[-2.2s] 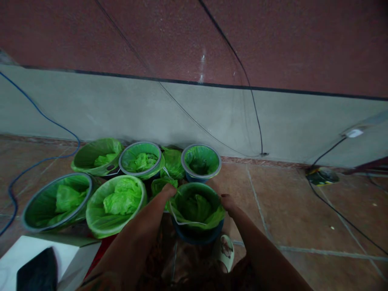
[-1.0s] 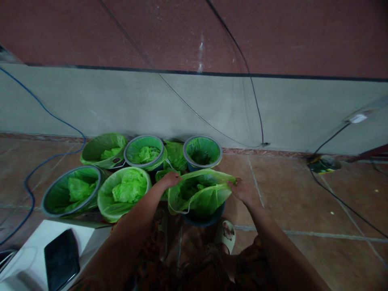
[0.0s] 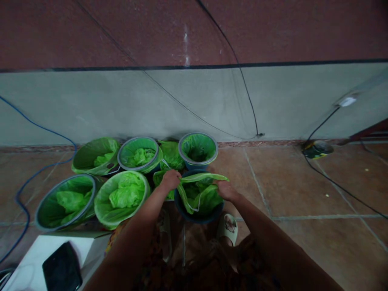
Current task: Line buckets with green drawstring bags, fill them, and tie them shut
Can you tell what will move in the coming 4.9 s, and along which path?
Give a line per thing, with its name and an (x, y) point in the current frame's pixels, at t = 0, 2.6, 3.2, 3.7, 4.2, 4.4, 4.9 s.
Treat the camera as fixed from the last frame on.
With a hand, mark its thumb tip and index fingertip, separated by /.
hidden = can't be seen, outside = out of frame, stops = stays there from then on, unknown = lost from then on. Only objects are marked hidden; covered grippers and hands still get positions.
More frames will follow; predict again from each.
left hand: (176, 179)/(181, 179) (184, 179)/(179, 176) (177, 189)/(177, 191) (166, 180)/(165, 180) (169, 179)/(169, 180) (181, 178)/(181, 182) unknown
right hand: (218, 190)/(212, 185) (216, 176)/(218, 181) (211, 186)/(211, 188) (227, 185)/(230, 187) (234, 164)/(232, 161) (209, 177)/(205, 175) (188, 190)/(188, 193)

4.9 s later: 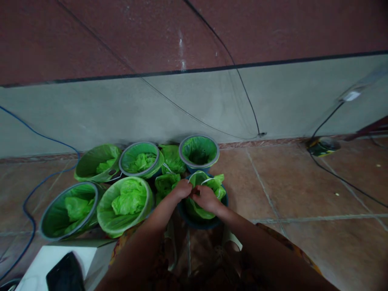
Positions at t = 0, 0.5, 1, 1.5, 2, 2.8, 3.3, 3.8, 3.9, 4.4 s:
green bag with white drawstring: (205, 196) (204, 201) (204, 197) (205, 200) (203, 197) (207, 205) (200, 202) (201, 209) (201, 209) (199, 205)
right hand: (190, 195)/(191, 197) (197, 187)/(196, 192) (208, 183)/(206, 187) (200, 189)/(196, 193) (217, 167)/(213, 166) (208, 169)/(205, 176) (221, 195)/(230, 203) (207, 177)/(214, 188) (208, 175)/(213, 186) (206, 194)/(214, 198)

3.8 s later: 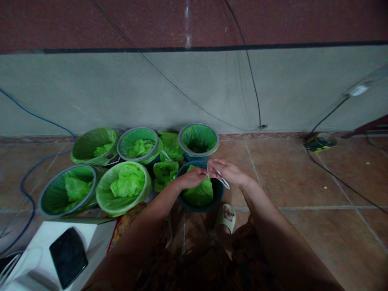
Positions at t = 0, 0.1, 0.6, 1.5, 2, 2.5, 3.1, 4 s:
left hand: (210, 177)/(212, 181) (211, 180)/(215, 182) (200, 166)/(203, 171) (203, 167)/(204, 170) (195, 166)/(195, 170) (199, 159)/(195, 167) (209, 168)/(208, 173) (202, 167)/(204, 166)
right hand: (206, 161)/(212, 173) (207, 160)/(211, 171) (204, 179)/(211, 183) (204, 172)/(202, 173) (214, 164)/(213, 168) (212, 159)/(216, 169) (209, 156)/(204, 164) (205, 170)/(207, 176)

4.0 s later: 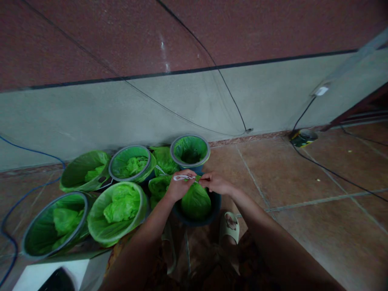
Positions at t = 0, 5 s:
green bag with white drawstring: (196, 201) (153, 149)

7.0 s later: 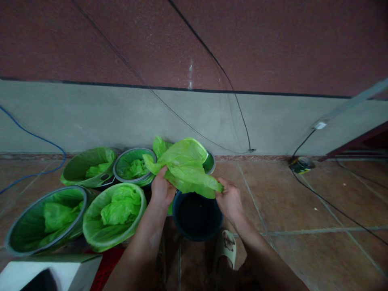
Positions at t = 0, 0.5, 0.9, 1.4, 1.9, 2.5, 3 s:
empty green plastic bag: (185, 167) (209, 171) (196, 176) (215, 200) (212, 204) (214, 201) (215, 200)
left hand: (170, 165)/(173, 161) (152, 163)/(150, 166) (171, 171)/(176, 173) (215, 198)/(218, 182) (205, 181)/(206, 184) (204, 181)/(206, 181) (205, 187)/(207, 186)
right hand: (217, 191)/(210, 181) (271, 175)/(272, 169) (227, 193)/(224, 187) (212, 188)/(208, 191) (213, 188)/(211, 188) (214, 184)/(211, 180) (232, 171)/(223, 178)

